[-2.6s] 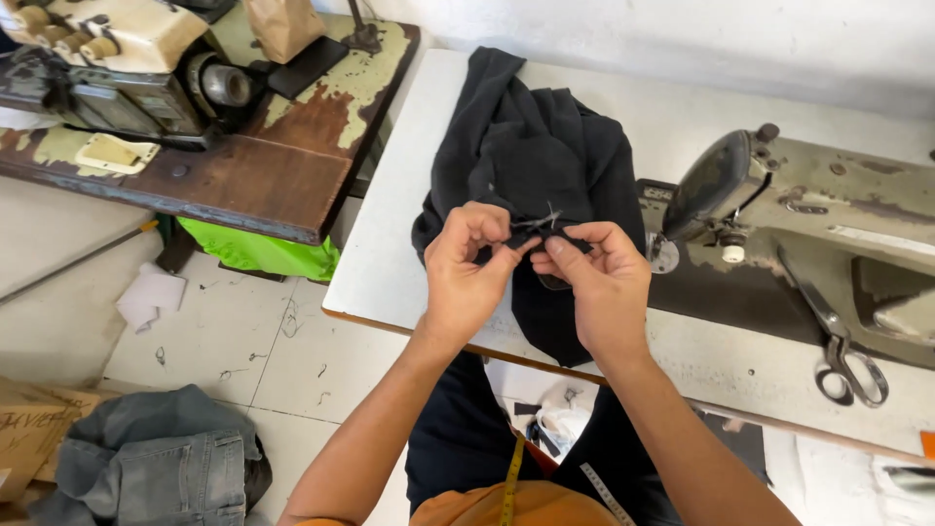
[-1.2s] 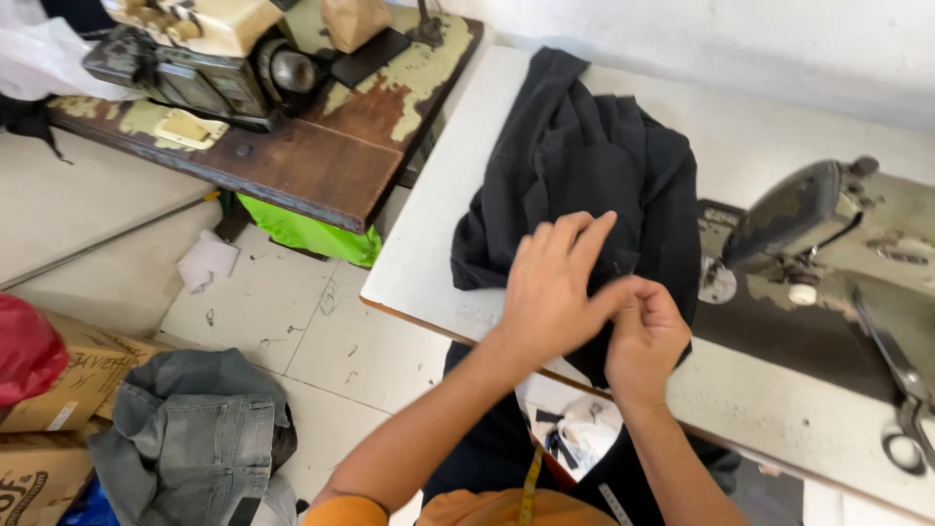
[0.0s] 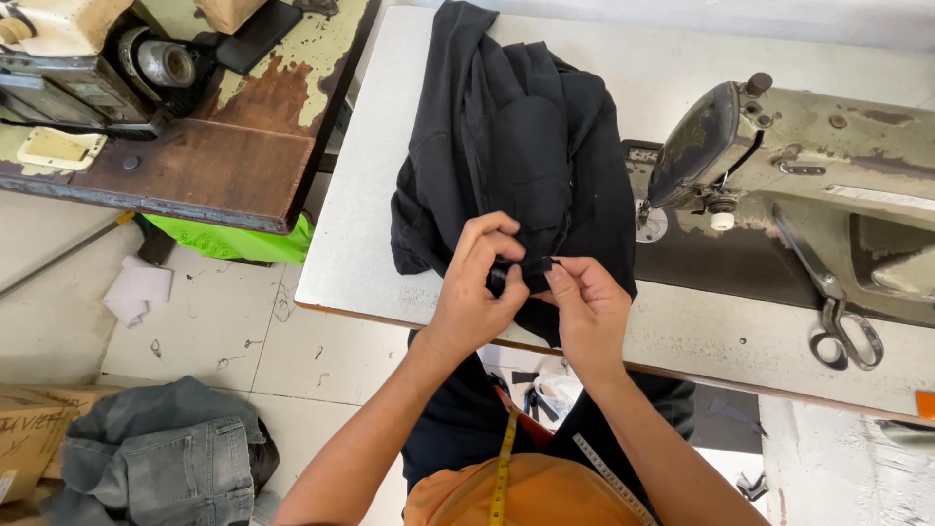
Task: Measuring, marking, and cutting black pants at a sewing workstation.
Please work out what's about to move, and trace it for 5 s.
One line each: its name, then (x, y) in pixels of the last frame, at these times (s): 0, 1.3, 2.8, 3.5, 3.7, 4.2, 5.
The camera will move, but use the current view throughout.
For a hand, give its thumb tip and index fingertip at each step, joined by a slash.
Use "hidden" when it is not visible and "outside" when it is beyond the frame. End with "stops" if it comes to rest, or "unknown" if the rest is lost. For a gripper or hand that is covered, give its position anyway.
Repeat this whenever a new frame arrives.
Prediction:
black pants: (511, 153) (479, 189) (473, 193) (481, 191) (486, 188) (482, 191) (478, 190)
left hand: (516, 258)/(521, 253) (649, 258)/(647, 263) (636, 260)/(626, 256) (633, 263)/(625, 255) (642, 258)/(637, 248) (643, 262)/(634, 258) (631, 261)/(628, 257)
right hand: (559, 266)/(547, 264) (645, 227)/(660, 223) (642, 291)/(640, 282) (646, 285)/(643, 278) (649, 284)/(646, 276) (647, 283)/(648, 279) (656, 287)/(652, 291)

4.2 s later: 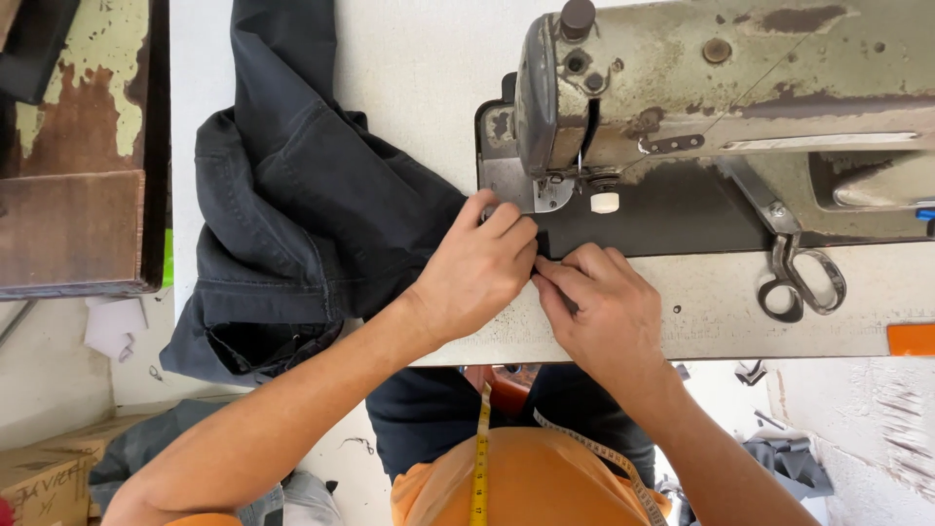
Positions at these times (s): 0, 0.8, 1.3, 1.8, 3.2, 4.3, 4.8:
black pants: (307, 219) (309, 213) (312, 211) (309, 197) (308, 202) (310, 212) (310, 183)
left hand: (536, 248)/(526, 245) (529, 242)/(524, 238) (533, 233)/(529, 240) (531, 228)/(528, 238) (529, 226)/(522, 239) (512, 280)/(520, 263) (516, 245)/(524, 216)
right hand: (543, 276)/(545, 270) (554, 278)/(552, 282) (548, 304)/(538, 270) (546, 264)/(542, 273) (540, 310)/(532, 261) (538, 307)/(532, 258) (529, 271)/(535, 217)

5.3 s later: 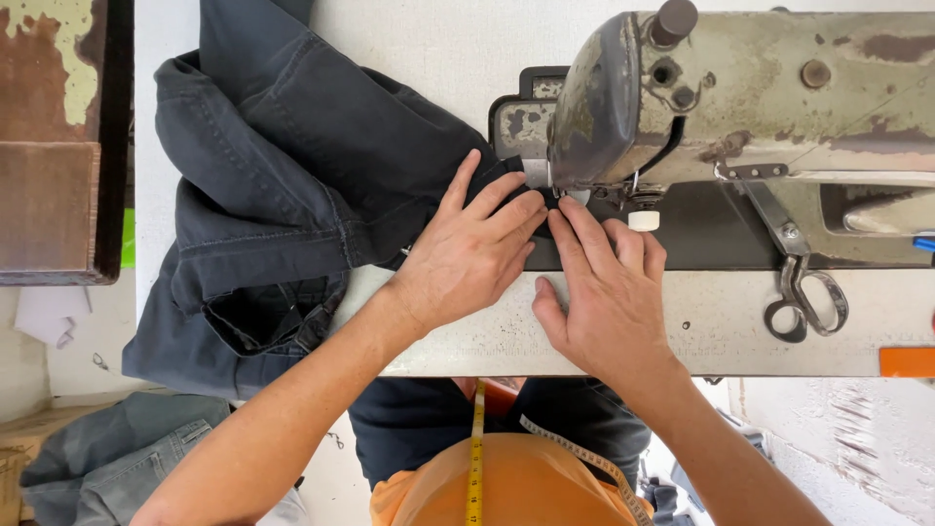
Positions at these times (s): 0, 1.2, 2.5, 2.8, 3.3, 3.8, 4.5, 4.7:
black pants: (318, 175) (308, 171) (312, 186) (308, 178) (303, 182) (306, 184) (304, 192) (307, 185)
left hand: (534, 241)/(543, 213) (549, 251)/(564, 211) (543, 203)/(542, 198) (546, 229)/(538, 208) (554, 212)/(538, 212) (549, 196)/(531, 202) (548, 245)/(543, 240) (549, 219)/(552, 200)
right hand: (543, 279)/(557, 215) outside/(904, 239) (567, 240)/(569, 226) (565, 205)/(568, 200) (561, 217)/(561, 212) (557, 226)/(558, 220) (560, 257)/(564, 263) (571, 276)/(563, 263)

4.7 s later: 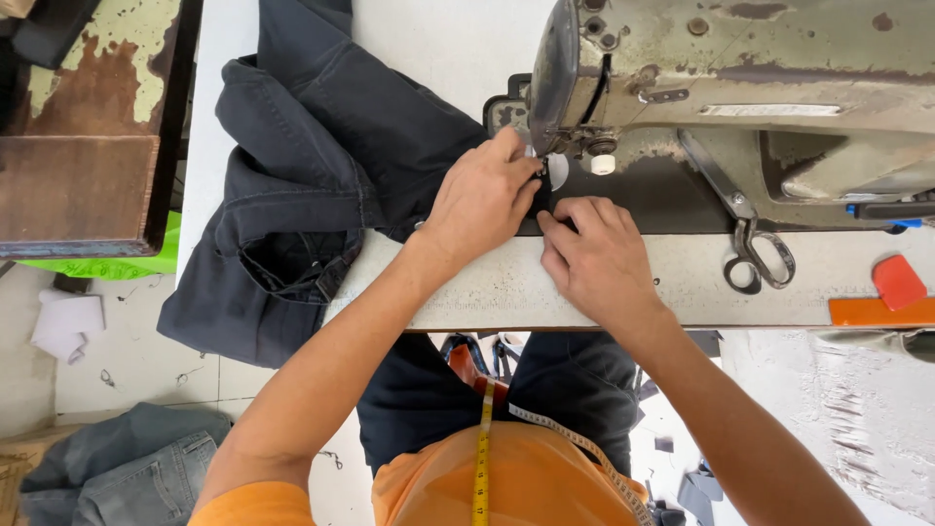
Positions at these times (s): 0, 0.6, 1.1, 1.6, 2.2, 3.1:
left hand: (532, 187)/(534, 172) (533, 198)/(535, 196) (541, 200)/(535, 203) (535, 203)/(532, 202) (540, 193)/(535, 193) (535, 195)/(524, 202)
right hand: (551, 234)/(545, 225) (558, 235)/(548, 224) (561, 236)/(548, 221) (560, 234)/(545, 216) (562, 235)/(546, 209) (556, 229)/(542, 205)

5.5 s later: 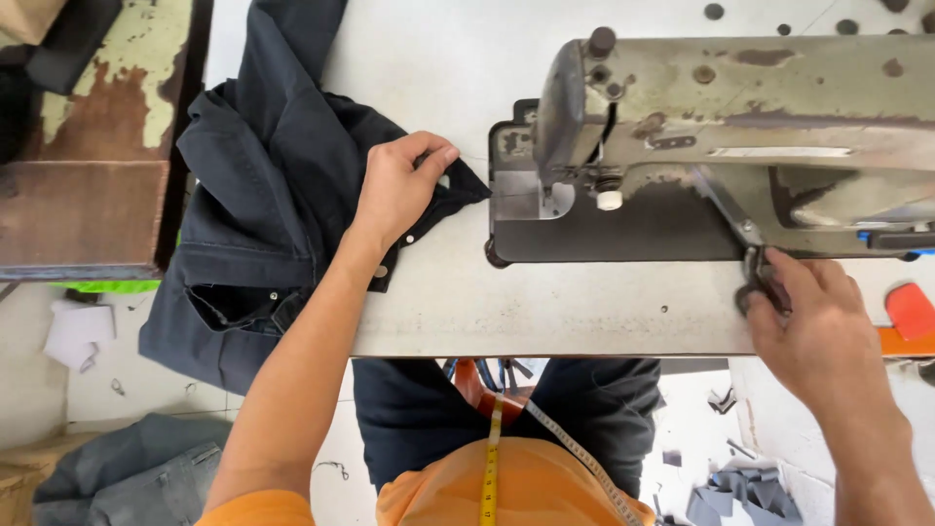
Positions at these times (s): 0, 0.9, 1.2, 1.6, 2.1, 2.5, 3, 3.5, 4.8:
black pants: (285, 197) (263, 207) (254, 215) (247, 219) (244, 220) (205, 240) (236, 251) (251, 269) (284, 247)
metal tailor's scissors: (751, 241) (504, 313) (490, 297) (463, 267) (669, 282) (698, 266) stops
left hand: (452, 154)/(456, 161) (434, 175)/(429, 192) (417, 160)/(414, 183) (421, 166)/(414, 183) (393, 258)/(380, 236) (360, 162)/(330, 197) (237, 116)/(203, 96) (104, 270)/(106, 267) (322, 331)/(332, 326)
right hand: (762, 298)/(779, 251) (537, 333)/(500, 333) (534, 328)/(481, 316) (491, 287)/(461, 265) (662, 351)/(670, 296) (361, 349)/(394, 265) (216, 297)/(278, 211) (457, 204)/(425, 178) (395, 327)/(392, 326)

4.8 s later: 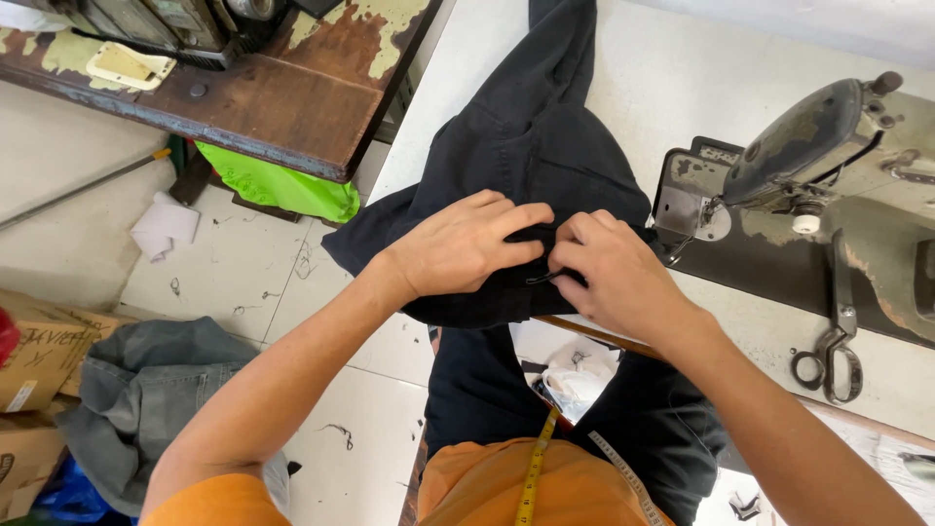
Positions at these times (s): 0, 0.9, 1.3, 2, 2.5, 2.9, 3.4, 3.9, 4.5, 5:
black pants: (511, 175) (506, 183) (499, 157) (544, 144) (556, 138) (548, 141) (536, 147) (538, 149) (548, 138) (532, 144)
left hand: (523, 252)/(531, 251) (461, 23)/(468, 39) outside (659, 254)/(671, 239) (673, 255)/(698, 239) (654, 264)/(668, 254) (639, 262)/(645, 252) (626, 246)/(631, 245) (727, 288)/(730, 281) (714, 243)/(718, 241)
right hand: (562, 278)/(563, 275) (536, 66)/(552, 57) unknown

